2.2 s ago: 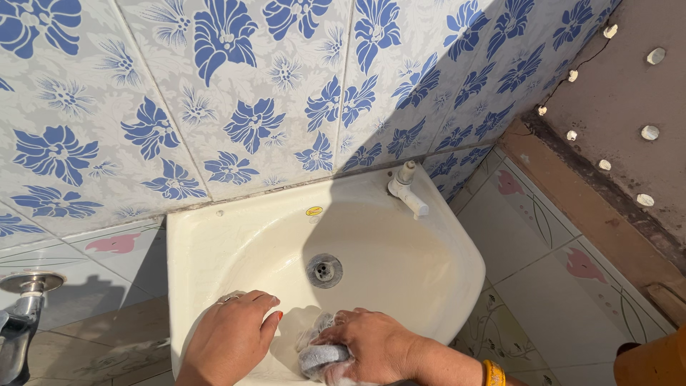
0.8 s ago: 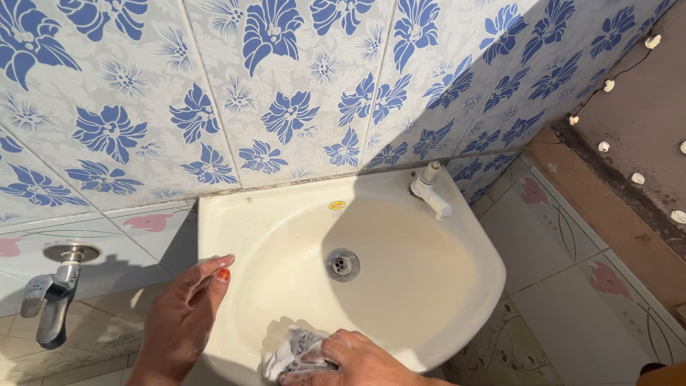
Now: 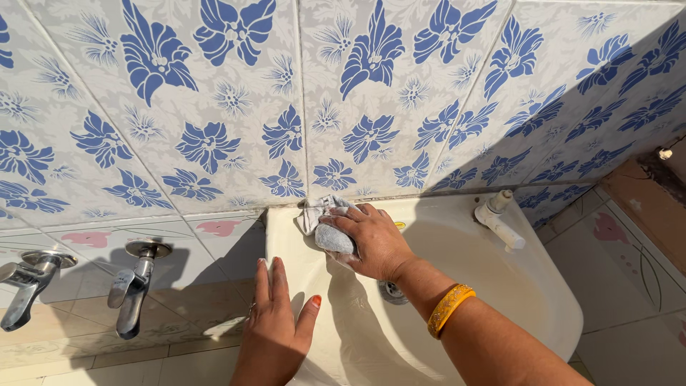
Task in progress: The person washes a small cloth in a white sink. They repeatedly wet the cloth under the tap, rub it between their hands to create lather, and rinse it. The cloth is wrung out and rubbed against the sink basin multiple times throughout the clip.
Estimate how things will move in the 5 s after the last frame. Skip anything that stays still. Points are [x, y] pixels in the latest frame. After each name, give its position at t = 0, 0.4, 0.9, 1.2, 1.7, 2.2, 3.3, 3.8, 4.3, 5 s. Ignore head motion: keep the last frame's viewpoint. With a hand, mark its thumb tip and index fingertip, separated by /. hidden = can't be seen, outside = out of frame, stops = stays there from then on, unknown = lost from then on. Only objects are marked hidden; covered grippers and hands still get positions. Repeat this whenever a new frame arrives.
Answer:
soapy grey and white scrubbing cloth: [329, 227] [310, 238] [398, 220] [412, 213] [398, 214] [416, 215] [518, 257] [451, 367] outside [398, 357]
left hand: [313, 297]/[273, 259] [311, 308]/[289, 249] [322, 281]/[320, 226] [324, 278]/[324, 220] [329, 283]/[328, 218] [328, 284]/[331, 220] [320, 302]/[322, 236] [335, 351]/[321, 333] [325, 337]/[315, 342] [324, 345]/[322, 328]
right hand: [341, 259]/[325, 218] [331, 273]/[311, 230] [410, 258]/[396, 210] [418, 248]/[410, 195] [412, 243]/[397, 192] [424, 246]/[423, 196] [511, 290]/[513, 231] outside/[439, 357] outside outside/[384, 352]

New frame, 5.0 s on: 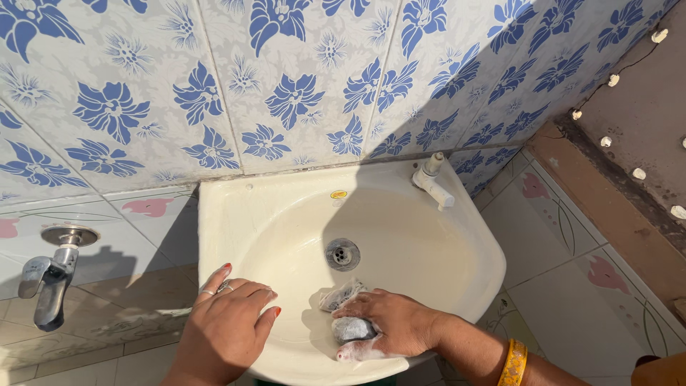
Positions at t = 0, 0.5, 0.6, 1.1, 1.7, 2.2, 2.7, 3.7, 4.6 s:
soapy grey and white scrubbing cloth: [349, 316] [293, 304] [335, 301] [340, 253] [321, 323] [306, 320] [358, 269] [374, 299] [389, 288]
left hand: [273, 310]/[272, 296] [276, 292]/[278, 287] [276, 292]/[277, 291] [283, 282]/[278, 299] [282, 274]/[281, 279] [287, 270]/[284, 279] [291, 270]/[285, 280] [291, 272]/[287, 281] [295, 275]/[288, 274]
right hand: [345, 357]/[338, 315] [288, 337]/[279, 298] [347, 330]/[333, 291] [346, 286]/[337, 245] [333, 339]/[321, 297] [314, 332]/[305, 303] [356, 299]/[344, 272] [377, 312]/[378, 304] [364, 300]/[364, 266]

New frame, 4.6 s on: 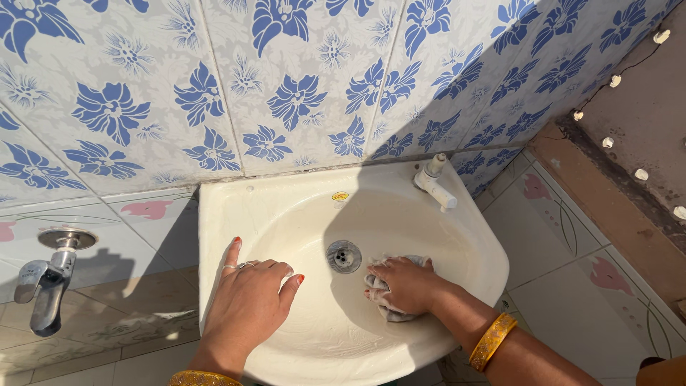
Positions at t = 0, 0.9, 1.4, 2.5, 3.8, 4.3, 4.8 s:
soapy grey and white scrubbing cloth: [391, 289] [289, 342] [300, 306] [305, 348] [343, 259] [314, 335] [317, 342]
left hand: [297, 277]/[290, 276] [295, 272]/[289, 279] [296, 272]/[292, 278] [299, 310]/[297, 311] [286, 302]/[278, 305] [285, 299]/[274, 306] [285, 298]/[279, 301]
right hand: [366, 302]/[366, 268] [286, 366]/[297, 324] [302, 334]/[300, 290] [299, 382]/[310, 329] [344, 290]/[343, 254] [317, 365]/[312, 325] [312, 373]/[326, 333]

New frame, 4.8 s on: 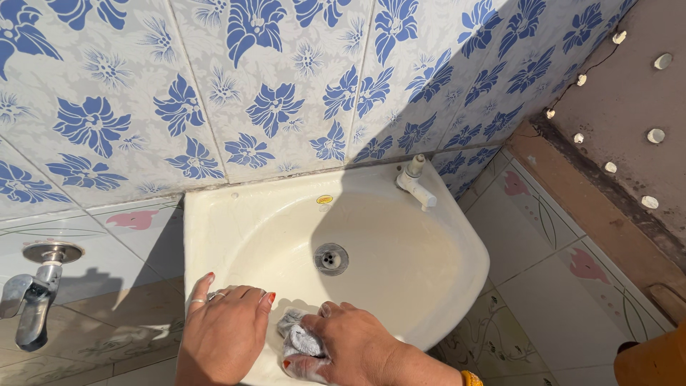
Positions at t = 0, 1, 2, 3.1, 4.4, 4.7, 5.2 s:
soapy grey and white scrubbing cloth: [301, 339] [334, 251] [185, 258] [352, 312] [419, 251] [405, 237] [369, 295]
left hand: [268, 296]/[263, 300] [271, 301]/[271, 301] [171, 301]/[130, 282] [298, 354]/[273, 316] [367, 330]/[353, 312] [354, 322]/[327, 299] [343, 315]/[320, 286]
right hand: [295, 368]/[311, 330] [332, 264]/[327, 222] [207, 293]/[170, 288] [301, 363]/[297, 348] [447, 216]/[442, 182] [420, 194]/[420, 163] [408, 289]/[391, 281]

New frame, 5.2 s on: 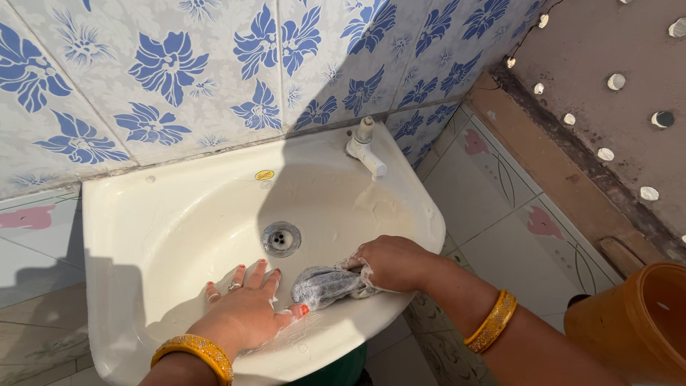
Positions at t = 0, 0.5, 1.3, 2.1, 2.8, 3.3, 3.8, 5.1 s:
soapy grey and white scrubbing cloth: [330, 284] [284, 299] [302, 303] [269, 355] [319, 272] [259, 262] [275, 250] [235, 173]
left hand: [298, 311]/[277, 278] [239, 311]/[228, 292] [228, 288]/[227, 279] [225, 284]/[228, 275] [221, 278]/[225, 265] [223, 279]/[225, 264] [229, 283]/[229, 266] [224, 268]/[205, 244]
right hand: [372, 276]/[355, 267] [320, 309]/[296, 291] [278, 325]/[296, 289] [290, 385]/[259, 350] [320, 304]/[305, 262] [261, 301]/[254, 256] [274, 294]/[268, 249] [225, 205]/[231, 152]

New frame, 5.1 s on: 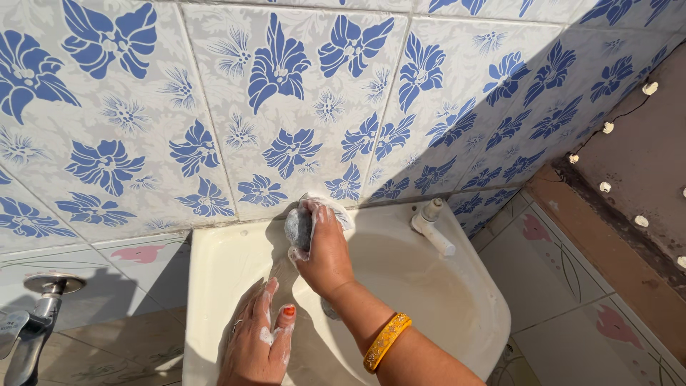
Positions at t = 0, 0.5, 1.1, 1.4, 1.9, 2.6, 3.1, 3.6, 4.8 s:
soapy grey and white scrubbing cloth: [308, 223] [339, 189] [261, 140] [320, 194] [379, 139] [378, 111] [398, 94] [372, 230] [311, 348]
left hand: [287, 309]/[269, 283] [294, 314]/[278, 286] [278, 307]/[267, 287] [264, 306]/[264, 287] [271, 301]/[268, 282] [270, 304]/[261, 287] [317, 306]/[306, 275] [281, 297]/[297, 279] [268, 295]/[280, 281]
right hand: [294, 250]/[307, 205] [323, 211]/[344, 164] [265, 187]/[250, 128] [314, 219]/[281, 193] [355, 151]/[389, 103] [365, 159]/[373, 104] [374, 131]/[409, 79] [360, 255]/[383, 209] [295, 385]/[277, 333]

